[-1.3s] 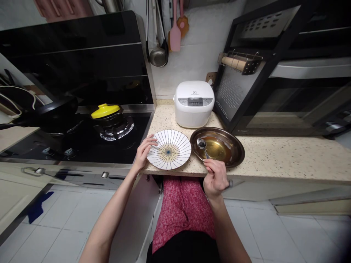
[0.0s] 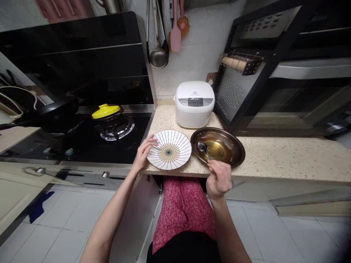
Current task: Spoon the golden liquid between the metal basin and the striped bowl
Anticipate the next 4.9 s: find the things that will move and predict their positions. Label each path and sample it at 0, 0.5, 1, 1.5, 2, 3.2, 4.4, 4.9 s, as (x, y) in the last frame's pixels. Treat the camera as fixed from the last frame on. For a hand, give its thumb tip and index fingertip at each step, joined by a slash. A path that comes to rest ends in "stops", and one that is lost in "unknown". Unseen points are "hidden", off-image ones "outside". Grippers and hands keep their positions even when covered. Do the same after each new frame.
metal spoon: (206, 153) (184, 158) (176, 160) (174, 159) (174, 158) (184, 154) (205, 151) (204, 150)
right hand: (212, 167)/(205, 165) (199, 169)/(192, 169) (191, 166)/(184, 167) (190, 164)/(183, 167) (190, 165)/(183, 168) (202, 165)/(195, 166) (211, 165)/(204, 163) (219, 170)/(214, 165)

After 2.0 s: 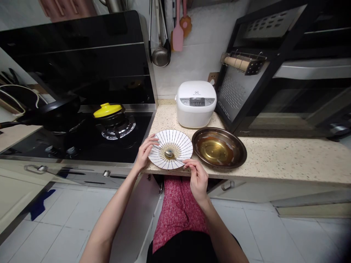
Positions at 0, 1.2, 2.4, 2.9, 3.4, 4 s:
metal spoon: (175, 158) (186, 153) (206, 151) (206, 149) (182, 157) (178, 158)
right hand: (192, 164)/(185, 168) (204, 165)/(197, 166) (213, 165)/(206, 163) (221, 170)/(216, 165) (197, 166)/(190, 167) (193, 165)/(186, 164)

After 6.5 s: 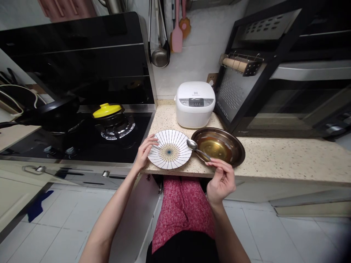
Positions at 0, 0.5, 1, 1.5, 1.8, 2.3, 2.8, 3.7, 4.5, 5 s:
metal spoon: (199, 151) (207, 151) (204, 151) (196, 153) (182, 157) (177, 159) (176, 159) (175, 158) (180, 156) (192, 152)
right hand: (220, 167)/(213, 165) (216, 166)/(210, 163) (211, 171)/(200, 164) (214, 171)/(207, 168) (198, 170)/(190, 170) (191, 168)/(184, 169) (190, 168)/(183, 169) (189, 166)/(184, 166) (198, 168)/(191, 168) (212, 166)/(207, 165)

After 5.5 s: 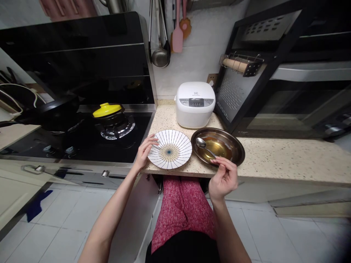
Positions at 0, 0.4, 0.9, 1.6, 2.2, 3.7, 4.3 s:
metal spoon: (207, 150) (205, 151) (205, 151) (206, 151) (198, 154) (174, 159) (185, 155)
right hand: (222, 164)/(216, 162) (212, 166)/(204, 161) (212, 169)/(201, 162) (214, 167)/(206, 164) (213, 171)/(207, 169) (191, 166)/(184, 169) (206, 166)/(200, 167)

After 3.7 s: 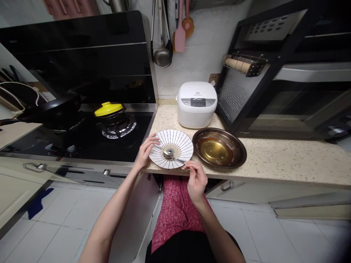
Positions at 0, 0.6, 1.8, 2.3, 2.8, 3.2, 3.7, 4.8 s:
metal spoon: (175, 159) (186, 155) (208, 151) (206, 151) (206, 151) (208, 151) (194, 155) (179, 158)
right hand: (192, 166)/(185, 168) (208, 166)/(201, 167) (215, 166)/(207, 163) (214, 169)/(203, 164) (214, 168)/(204, 164) (219, 169)/(213, 166) (209, 171)/(203, 170) (194, 165)/(187, 165)

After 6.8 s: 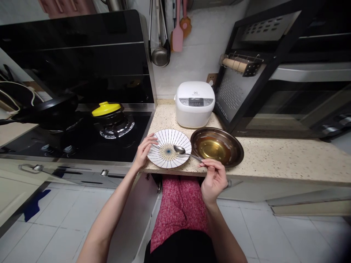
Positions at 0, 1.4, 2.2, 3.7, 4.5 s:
metal spoon: (188, 154) (205, 151) (181, 156) (175, 158) (203, 150)
right hand: (211, 165)/(205, 166) (211, 168)/(201, 161) (194, 166)/(188, 167) (196, 161)/(191, 164) (227, 164)/(222, 163)

